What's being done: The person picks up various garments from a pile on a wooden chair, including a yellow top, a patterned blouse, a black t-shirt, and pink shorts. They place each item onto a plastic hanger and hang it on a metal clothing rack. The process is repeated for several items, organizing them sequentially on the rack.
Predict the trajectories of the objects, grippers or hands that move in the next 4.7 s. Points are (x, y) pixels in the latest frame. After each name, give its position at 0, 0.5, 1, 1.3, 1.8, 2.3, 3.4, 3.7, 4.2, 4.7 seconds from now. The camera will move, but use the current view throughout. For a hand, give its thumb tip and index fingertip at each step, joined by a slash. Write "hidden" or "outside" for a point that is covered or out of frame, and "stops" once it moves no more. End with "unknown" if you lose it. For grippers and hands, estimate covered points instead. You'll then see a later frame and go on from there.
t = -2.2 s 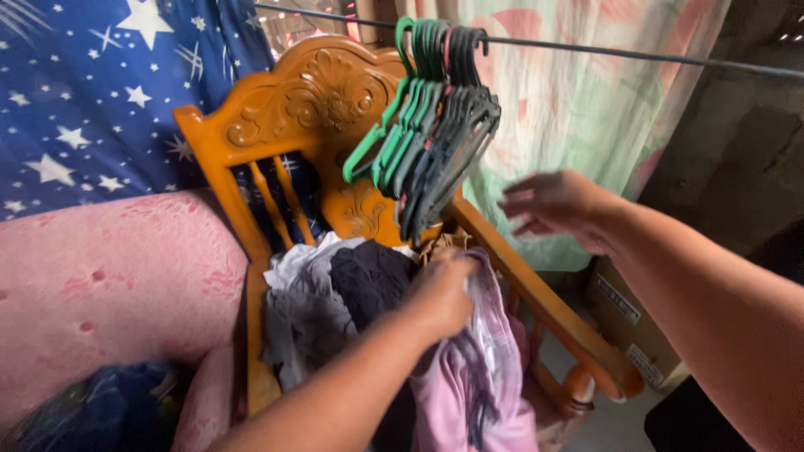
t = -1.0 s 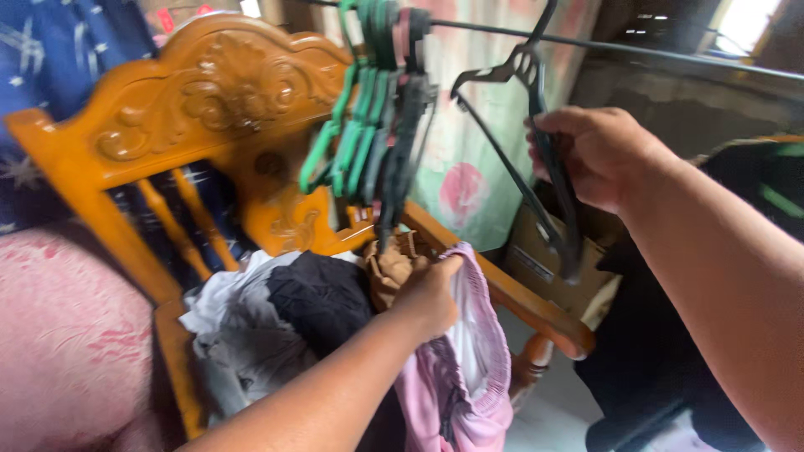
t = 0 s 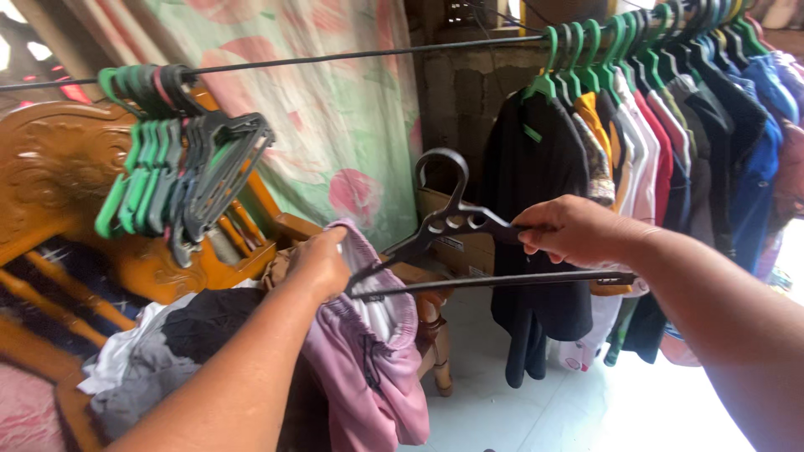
pink shorts: (367, 352) (408, 352) (371, 358) (376, 345) (418, 344) (406, 332) (451, 314) (446, 310) (463, 298) (570, 281)
black plastic hanger with holes: (465, 245) (407, 244) (400, 217) (358, 252) (369, 275) (363, 229) (412, 192) (419, 187) (458, 163) (561, 130)
left hand: (335, 262)/(344, 228) (392, 231)/(386, 216) (364, 210)/(349, 211) (297, 249)/(282, 243) (323, 270)/(316, 263) (343, 221)/(332, 208) (324, 223)/(314, 200) (345, 220)/(333, 209) (378, 188)/(373, 179) (385, 173)/(383, 169)
right hand: (520, 240)/(512, 234) (456, 236)/(449, 215) (434, 318)/(428, 298) (471, 265)/(463, 253) (482, 239)/(465, 228) (408, 216)/(396, 192) (449, 184)/(457, 183) (471, 162)/(466, 145) (575, 196)/(575, 184) (687, 181)/(690, 159)

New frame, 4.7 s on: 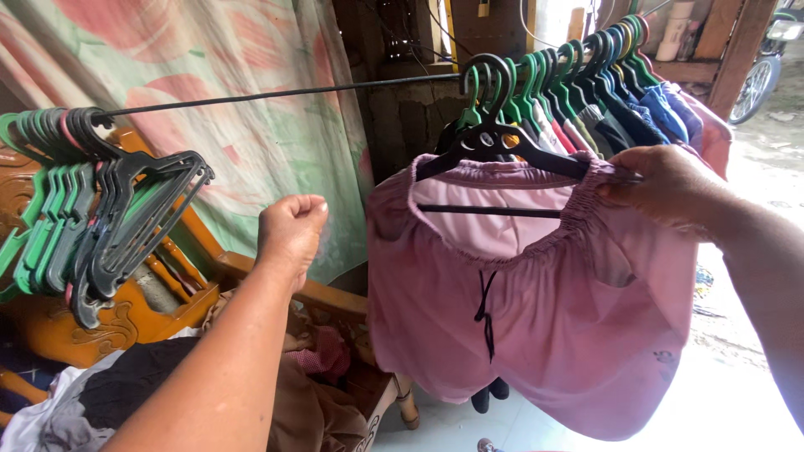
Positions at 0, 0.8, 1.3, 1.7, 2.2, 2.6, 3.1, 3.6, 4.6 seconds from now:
pink shorts: (521, 295) (522, 268) (480, 249) (493, 252) (445, 220) stops
black plastic hanger with holes: (492, 157) (473, 139) (456, 133) (456, 132) (437, 133) hidden hidden hidden hidden
left hand: (328, 206)/(327, 202) (347, 224)/(351, 218) (310, 240)/(314, 235) (290, 258)/(295, 253) (283, 296)/(289, 292) (223, 376)/(228, 370) (208, 379)/(205, 371) (196, 393)/(183, 377) (158, 415)/(158, 422)
right hand: (606, 198)/(607, 177) (546, 186)/(554, 178) (497, 165)/(506, 152) (495, 173)/(505, 149) (363, 233)/(362, 213) (309, 305)/(305, 292) (286, 326)/(287, 317) (301, 329)/(304, 324) (270, 355)/(275, 347)

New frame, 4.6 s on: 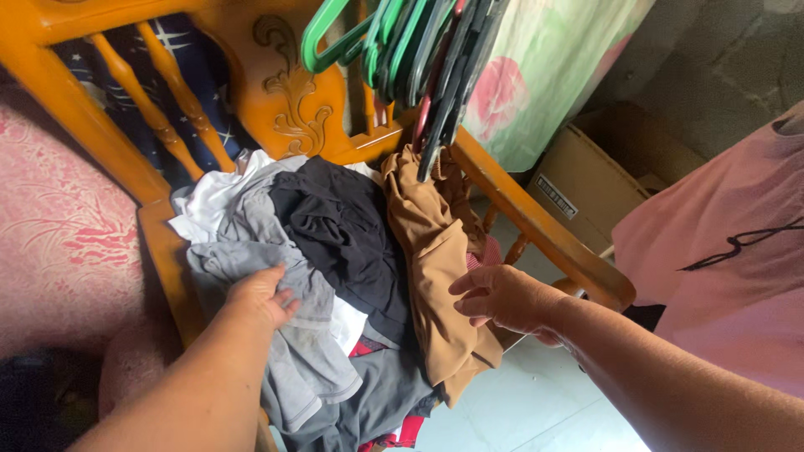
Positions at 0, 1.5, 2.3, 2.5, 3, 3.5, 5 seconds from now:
black tank top: (345, 239) (380, 273) outside outside outside outside outside
left hand: (282, 266)/(277, 268) (356, 221)/(383, 226) unknown
right hand: (460, 310)/(455, 293) (446, 270)/(433, 278) outside outside unknown

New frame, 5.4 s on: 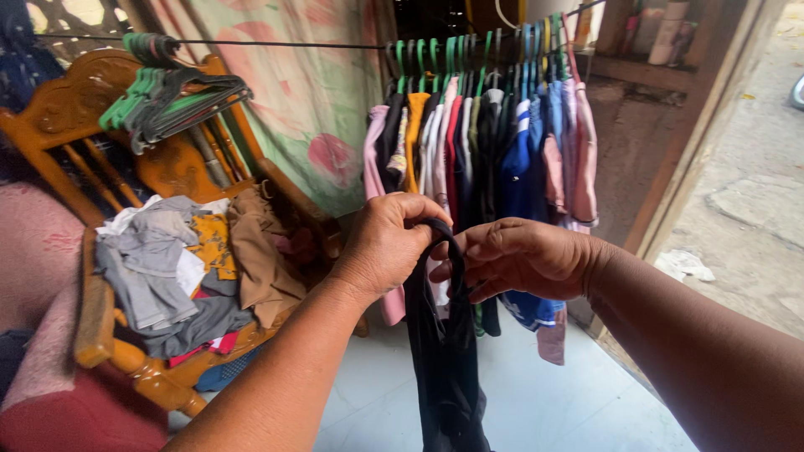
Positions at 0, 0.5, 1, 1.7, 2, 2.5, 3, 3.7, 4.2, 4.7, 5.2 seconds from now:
black tank top: (446, 352) (353, 361) (327, 329) (271, 289) (248, 263) (251, 253) (241, 231) (267, 218) (277, 217) (272, 231) (265, 239)
left hand: (434, 231)/(450, 227) (327, 219)/(327, 211) (234, 214)/(230, 213) (214, 198)/(214, 192) (236, 219)/(230, 201) (223, 255)/(222, 259) (221, 210)/(226, 202) (204, 205)/(203, 206) (196, 211)/(205, 218) (189, 163)/(196, 152) (159, 177)/(164, 176)
right hand: (472, 248)/(446, 256) (398, 238)/(400, 226) (327, 186)/(323, 184) (238, 180)/(229, 180) (211, 135)/(191, 130) (250, 145)/(245, 139) (257, 162)/(268, 163) (291, 135)/(301, 136) (301, 132)/(310, 134) (325, 155)/(330, 155) (353, 151)/(352, 139)

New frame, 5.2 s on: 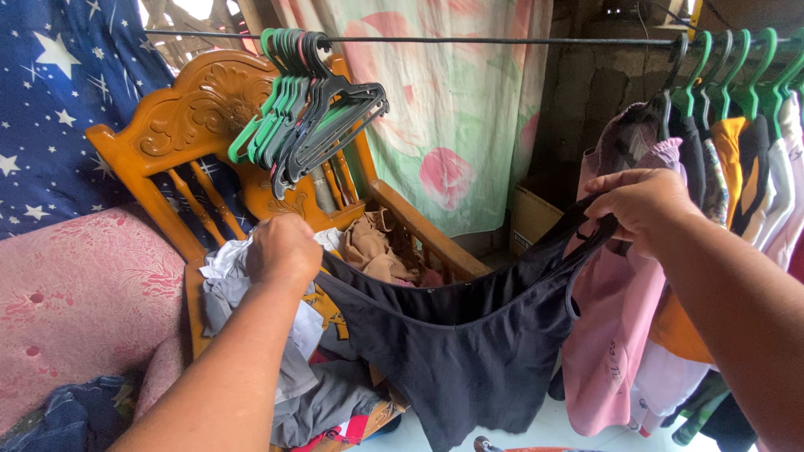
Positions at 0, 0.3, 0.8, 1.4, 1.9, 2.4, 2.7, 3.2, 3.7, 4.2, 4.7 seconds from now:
black tank top: (465, 345) (454, 341) (440, 352) (466, 356) (462, 351) (432, 359) (411, 367) (408, 344) (436, 306) (464, 289) (441, 275)
left hand: (305, 241)/(308, 237) (292, 240)/(284, 242) (336, 230)/(333, 224) (374, 207)/(370, 199) (439, 214)/(451, 237) (430, 237)/(447, 256) (419, 235)/(433, 254) (411, 228)/(418, 239) (445, 208)/(447, 216) (456, 193)/(455, 200) (402, 176)/(406, 183)
right hand: (590, 209)/(589, 190) (580, 194)/(585, 180) (556, 214)/(555, 189) (565, 206)/(564, 186) (481, 238)/(475, 201) (433, 273)/(422, 220) (420, 269)/(420, 226) (421, 241)/(418, 220) (453, 220)/(446, 203) (478, 206)/(473, 195) (417, 180)/(411, 170)

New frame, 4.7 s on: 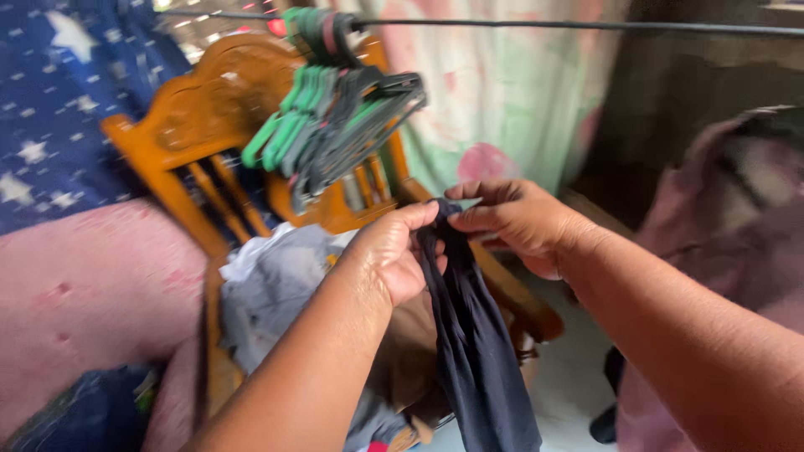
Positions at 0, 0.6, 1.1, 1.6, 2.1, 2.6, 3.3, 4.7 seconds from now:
black tank top: (477, 339) (378, 288) (373, 280) (377, 297) (407, 324) (401, 336) (412, 339) (390, 366)
black plastic hanger: hidden hidden (377, 118) (419, 116) (518, 171) (539, 234) (455, 227) (358, 233)
left hand: (433, 204)/(436, 212) (372, 197)/(377, 194) (378, 217)/(386, 213) (384, 223)/(390, 219) (371, 215)/(381, 215) (323, 192)/(349, 204) (385, 217)/(388, 213) (274, 246)/(273, 245)
right hand: (454, 217)/(445, 199) (367, 124)/(375, 124) (365, 120)/(374, 121) (425, 103)/(423, 105) (546, 175)/(528, 175) (566, 236)/(570, 240) (483, 229)/(491, 233) (469, 348)/(470, 332)

